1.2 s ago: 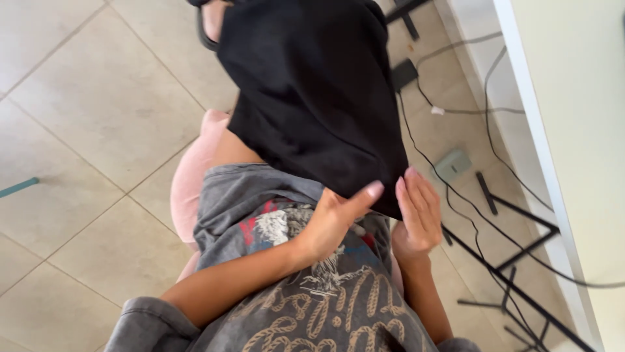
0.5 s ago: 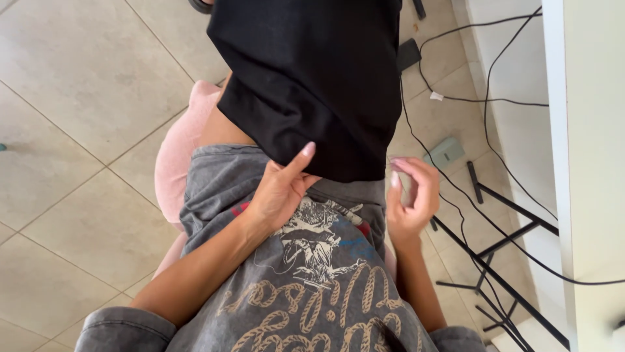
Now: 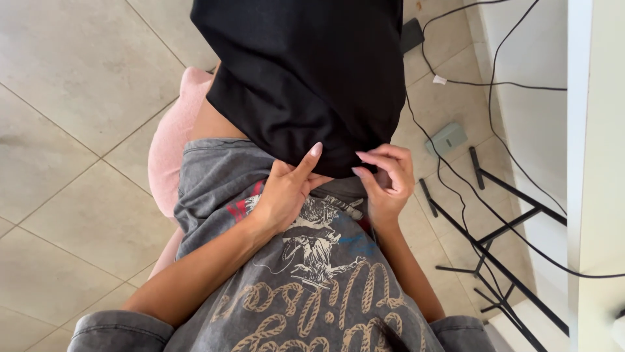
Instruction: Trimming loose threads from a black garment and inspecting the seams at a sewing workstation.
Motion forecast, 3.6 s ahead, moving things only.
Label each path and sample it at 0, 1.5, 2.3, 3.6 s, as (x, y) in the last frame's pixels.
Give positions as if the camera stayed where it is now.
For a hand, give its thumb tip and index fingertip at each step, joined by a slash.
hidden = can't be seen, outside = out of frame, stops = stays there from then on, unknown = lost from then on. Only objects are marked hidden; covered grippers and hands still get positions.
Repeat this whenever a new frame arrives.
black garment: (303, 73) (309, 58) (308, 67) (249, 88)
left hand: (321, 152)/(327, 136) (250, 109)/(235, 61) (224, 78)/(234, 56) outside
right hand: (353, 162)/(361, 154) (346, 151)/(360, 141) (413, 129)/(405, 138) (475, 111)/(465, 104)

